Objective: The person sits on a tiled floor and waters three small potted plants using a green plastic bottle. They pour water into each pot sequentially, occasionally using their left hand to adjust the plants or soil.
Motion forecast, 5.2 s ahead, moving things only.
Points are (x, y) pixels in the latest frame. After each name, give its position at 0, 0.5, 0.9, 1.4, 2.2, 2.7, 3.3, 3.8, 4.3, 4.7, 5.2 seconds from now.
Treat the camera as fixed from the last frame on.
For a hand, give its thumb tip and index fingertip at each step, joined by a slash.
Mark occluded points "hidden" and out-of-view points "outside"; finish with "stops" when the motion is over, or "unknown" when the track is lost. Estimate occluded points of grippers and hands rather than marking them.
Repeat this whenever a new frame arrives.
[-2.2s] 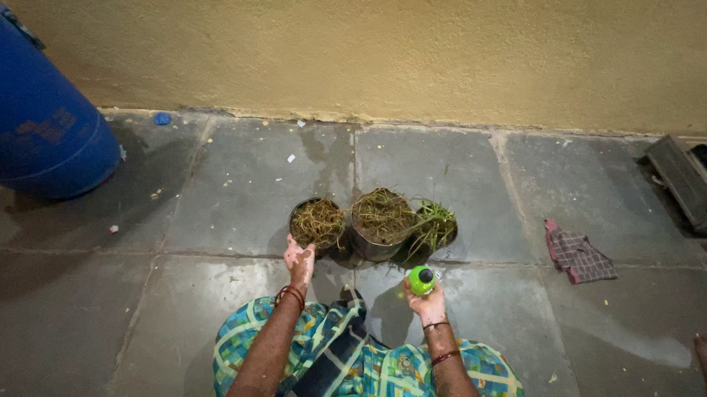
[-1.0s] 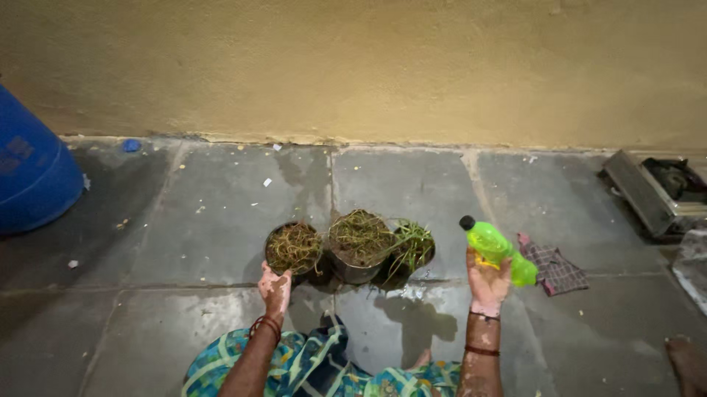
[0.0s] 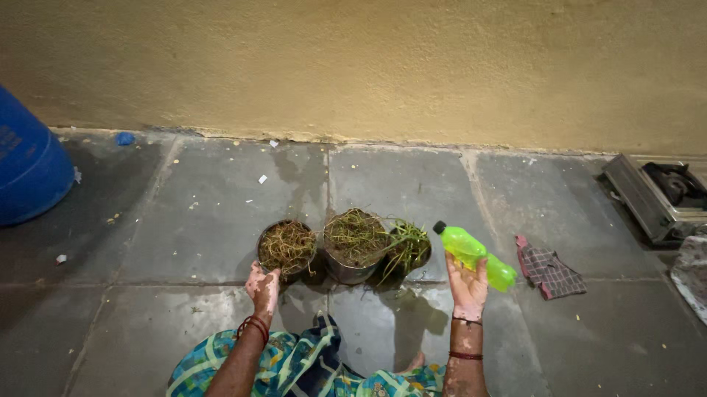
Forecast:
green plastic bottle with black cap: (475, 256) (468, 251) (465, 253) (461, 252) (419, 237) (416, 234) (355, 226) (355, 228) (365, 230) (362, 233) (345, 221)
left hand: (277, 269)/(257, 260) (277, 270)/(260, 261) (279, 271)/(256, 263) (277, 270)/(255, 261) (272, 271)/(263, 264) (277, 269)/(263, 259) (278, 272)/(272, 259) (286, 276)/(278, 265) (301, 255)/(300, 250) (292, 241)/(288, 238) (275, 250)/(271, 243)
right hand: (486, 259)/(479, 246) (476, 255)/(468, 243) (466, 255)/(466, 244) (467, 256)/(462, 245) (422, 238)/(419, 229) (417, 234)/(414, 228) (356, 232)/(357, 223) (354, 232)/(357, 222) (361, 237)/(365, 225) (358, 240)/(366, 226) (339, 226)/(343, 217)

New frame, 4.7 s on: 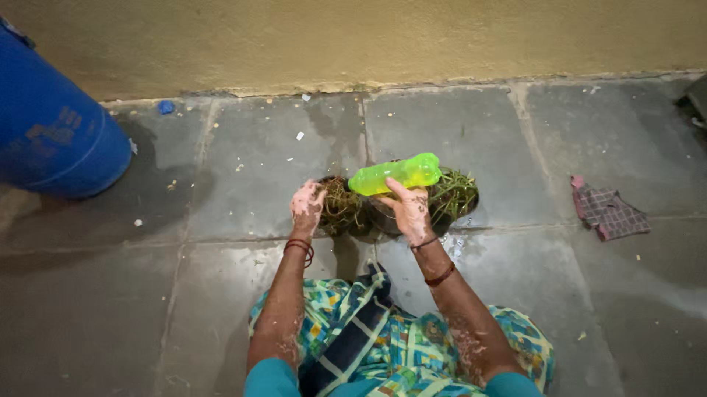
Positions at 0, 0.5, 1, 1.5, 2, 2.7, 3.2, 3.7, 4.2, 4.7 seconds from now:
green plastic bottle with black cap: (394, 175) (375, 164) (370, 145) (367, 155) (446, 149) (448, 151) (444, 151) (449, 153) (453, 160) (498, 172)
left hand: (325, 190)/(321, 187) (310, 201)/(306, 194) (322, 191)/(321, 177) (329, 189)/(328, 172) (374, 206)/(370, 186) (378, 234)/(380, 213) (375, 237)/(377, 225) (375, 240)/(378, 228) (378, 235)/(378, 227) (375, 243)/(380, 229)
right hand: (390, 183)/(398, 168) (369, 170)/(373, 160) (363, 152)/(372, 138) (363, 163)/(369, 149) (439, 149)/(454, 139) (442, 154)/(456, 141) (439, 153)/(449, 141) (444, 155)/(455, 143) (447, 162)/(458, 151) (491, 173)/(502, 163)

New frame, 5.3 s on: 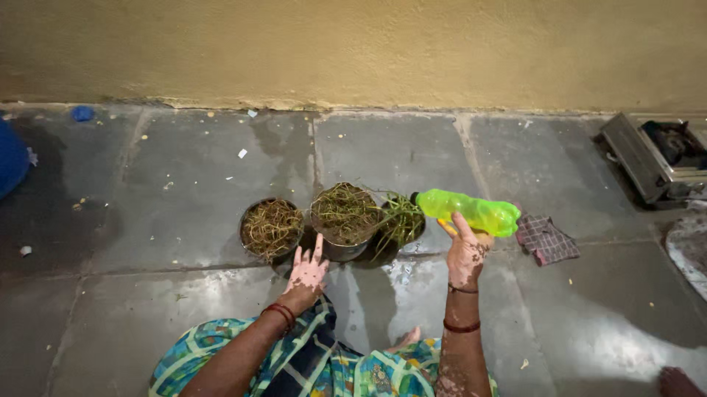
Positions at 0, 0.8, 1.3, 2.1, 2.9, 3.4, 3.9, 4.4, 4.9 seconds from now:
green plastic bottle with black cap: (466, 212) (475, 216) (459, 209) (464, 214) (410, 217) (408, 218) (401, 218) (397, 215) (333, 217)
right hand: (457, 215)/(472, 205) (464, 218)/(482, 206) (443, 215)/(456, 206) (449, 216)/(467, 207) (392, 225)/(411, 206) (393, 228)/(406, 214) (386, 229)/(402, 212) (379, 223)/(395, 206) (314, 231)/(327, 204)

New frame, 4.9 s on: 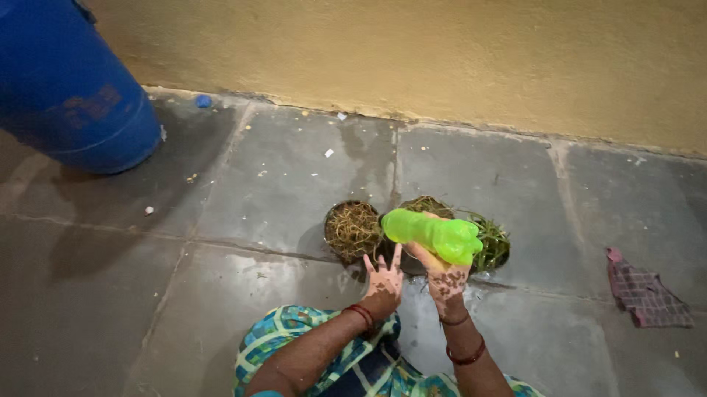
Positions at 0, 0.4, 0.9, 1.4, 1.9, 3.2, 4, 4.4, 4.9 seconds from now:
green plastic bottle with black cap: (432, 234) (420, 233) (424, 235) (435, 224) (514, 242) (511, 242) (509, 252) (552, 256) (576, 259)
right hand: (411, 244)/(427, 219) (399, 245)/(416, 219) (403, 248)/(416, 227) (413, 230)/(439, 208) (493, 248)/(519, 233) (490, 245)/(517, 232) (492, 264)/(519, 244) (525, 260)/(570, 244) (546, 262)/(613, 243)

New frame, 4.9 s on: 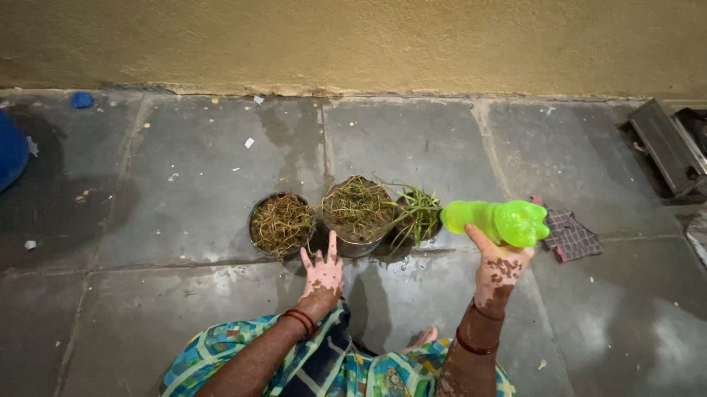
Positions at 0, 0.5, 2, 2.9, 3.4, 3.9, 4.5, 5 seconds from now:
green plastic bottle with black cap: (494, 221) (488, 215) (484, 219) (442, 222) (435, 224) (426, 226) (413, 230) (414, 230)
right hand: (467, 228)/(524, 199) (463, 218)/(490, 207) (462, 224)/(494, 211) (417, 228)/(448, 209) (412, 227)/(443, 207) (404, 233)/(431, 208) (392, 241)/(413, 215) (395, 243)/(411, 217)

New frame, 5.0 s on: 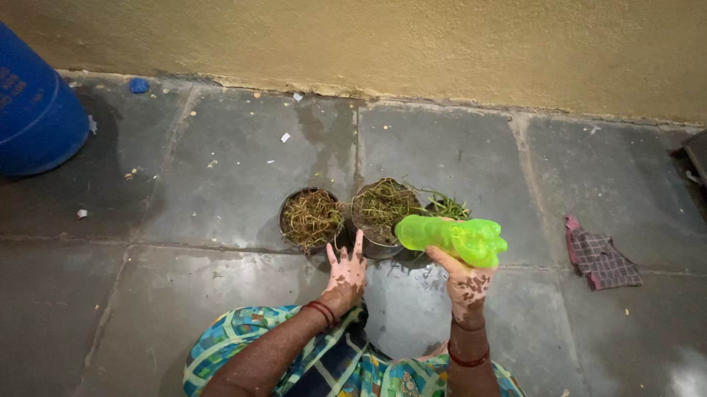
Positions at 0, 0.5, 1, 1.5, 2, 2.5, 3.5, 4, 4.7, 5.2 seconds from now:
green plastic bottle with black cap: (451, 238) (417, 250) (416, 254) (401, 262) (417, 255) (414, 255) (489, 223) (478, 223) (568, 241) (567, 239)
left hand: (356, 277)/(358, 255) (360, 275)/(361, 255) (357, 279)/(359, 259) (360, 280)/(363, 253) (359, 280)/(359, 258) (357, 280)/(361, 257) (378, 226)/(368, 193) (385, 213)/(395, 196) (458, 231)/(463, 210) (448, 216)/(443, 207)
right hand: (429, 249)/(449, 225) (396, 263)/(417, 231) (394, 265)/(423, 235) (378, 276)/(407, 242) (395, 265)/(424, 235) (392, 269)/(414, 236) (474, 231)/(500, 217) (458, 231)/(480, 216) (539, 241)/(600, 227) (541, 243)/(594, 233)

